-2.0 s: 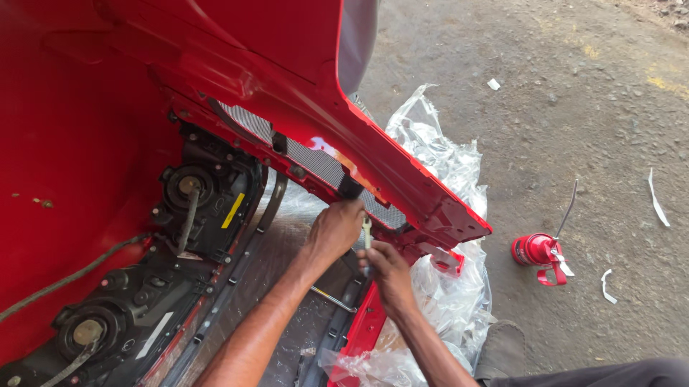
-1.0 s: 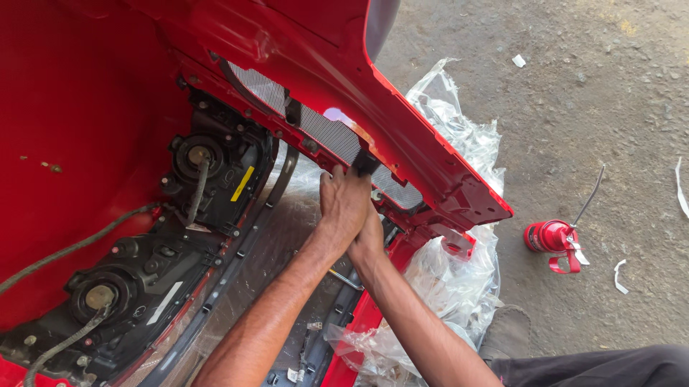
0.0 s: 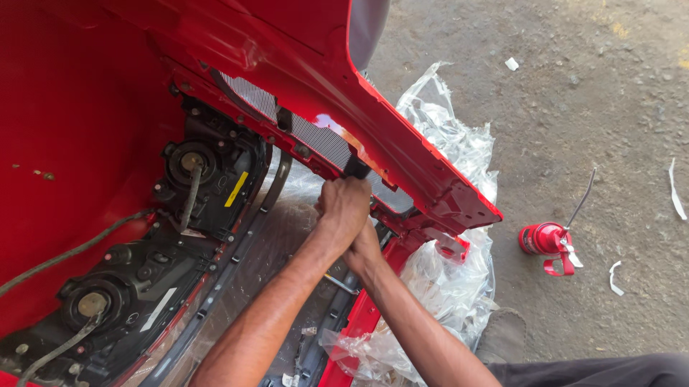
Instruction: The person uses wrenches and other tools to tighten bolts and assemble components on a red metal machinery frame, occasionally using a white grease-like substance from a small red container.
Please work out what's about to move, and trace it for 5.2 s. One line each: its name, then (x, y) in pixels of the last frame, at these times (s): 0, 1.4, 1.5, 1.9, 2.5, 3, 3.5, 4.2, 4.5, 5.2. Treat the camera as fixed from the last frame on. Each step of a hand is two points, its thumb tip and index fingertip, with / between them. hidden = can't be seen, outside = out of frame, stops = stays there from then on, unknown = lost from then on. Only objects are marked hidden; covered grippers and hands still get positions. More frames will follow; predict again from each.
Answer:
small silver combination wrench: hidden (380, 246) (370, 253) (364, 308) (365, 302) (362, 289) (357, 272) (390, 243) (382, 229) (364, 256)
small metal bolt: hidden hidden hidden hidden hidden hidden hidden (373, 224) (358, 218) hidden
left hand: (358, 196)/(356, 197) (365, 199)/(363, 198) (362, 202)/(361, 196) (362, 201)/(361, 195) (416, 229)/(429, 231) (524, 258)/(528, 239) (355, 220)/(356, 217) (365, 233)/(372, 223) (353, 228)/(356, 216) (356, 209)/(363, 200)
right hand: (346, 204)/(335, 200) (376, 260)/(373, 257) (370, 261)/(368, 258) (368, 301)/(373, 293) (374, 295)/(371, 288) (375, 300)/(368, 288) (367, 280)/(366, 269) (390, 244)/(380, 224) (387, 233)/(372, 214) (376, 260)/(375, 253)

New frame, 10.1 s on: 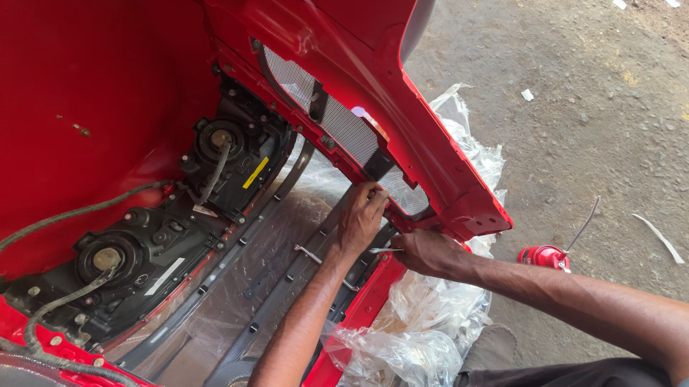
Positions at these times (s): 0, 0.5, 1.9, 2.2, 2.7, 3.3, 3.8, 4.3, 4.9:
small silver combination wrench: (384, 250) (387, 252) (389, 245) (397, 238) (385, 223) (394, 226) (367, 204) (336, 178) (394, 229)
left hand: (386, 201)/(386, 193) (392, 202)/(384, 193) (388, 202)/(385, 194) (370, 197)/(367, 188) (384, 215)/(377, 207) (384, 215)/(376, 209) (344, 176)/(340, 174) (316, 152)/(317, 150) (330, 139)/(320, 136)
right hand: (396, 254)/(398, 251) (398, 256)/(398, 252) (396, 256)/(399, 252) (406, 244)/(399, 246) (393, 235)/(385, 229) (409, 241)/(404, 239) (327, 224)/(317, 223) (349, 195)/(339, 194) (333, 185)/(323, 189)

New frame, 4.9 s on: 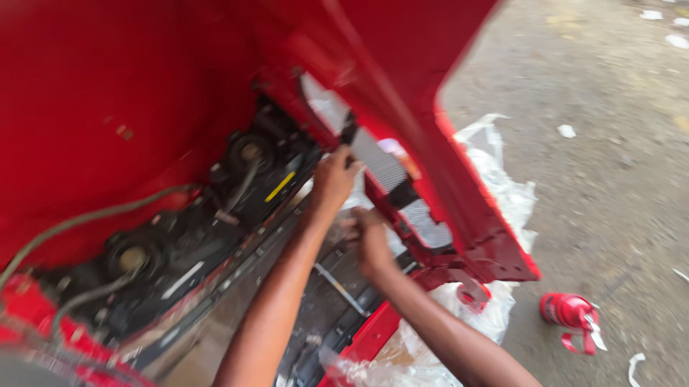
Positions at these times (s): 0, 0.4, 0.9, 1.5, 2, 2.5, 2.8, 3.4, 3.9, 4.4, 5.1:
small silver combination wrench: (418, 259) (452, 295) (493, 338) hidden hidden (482, 301) (329, 306) (302, 309) (287, 311) (302, 291) hidden
long ring spanner with yellow label: (339, 288) (339, 288) (339, 288) (339, 288) (339, 288) (339, 288) (339, 288) hidden hidden (329, 246) (403, 264)
left hand: (362, 162)/(353, 158) (383, 169)/(370, 165) (377, 172)/(372, 177) (436, 195)/(431, 185) (447, 187)/(441, 177) (332, 221)/(337, 213) (290, 320)/(290, 308) (342, 316)/(341, 320) (276, 292)/(287, 289) (287, 271)/(292, 263) (370, 201)/(368, 204)
right hand: (361, 208)/(350, 211) (331, 244)/(328, 254) (500, 360)/(498, 367) (503, 309)/(504, 319) (568, 320)/(557, 326) (474, 316)/(469, 313) (339, 320)/(356, 320) (292, 283)/(293, 284) (299, 265)/(298, 258) (333, 267)/(323, 245) (410, 262)/(404, 263)

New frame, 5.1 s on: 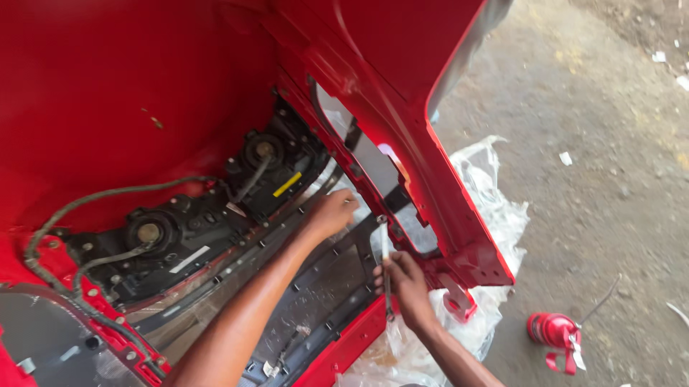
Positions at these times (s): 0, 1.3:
long ring spanner with yellow label: (385, 267) (372, 240)
left hand: (356, 202)/(355, 206) (363, 186)/(363, 193)
right hand: (389, 262)/(384, 263) (376, 250)/(369, 255)

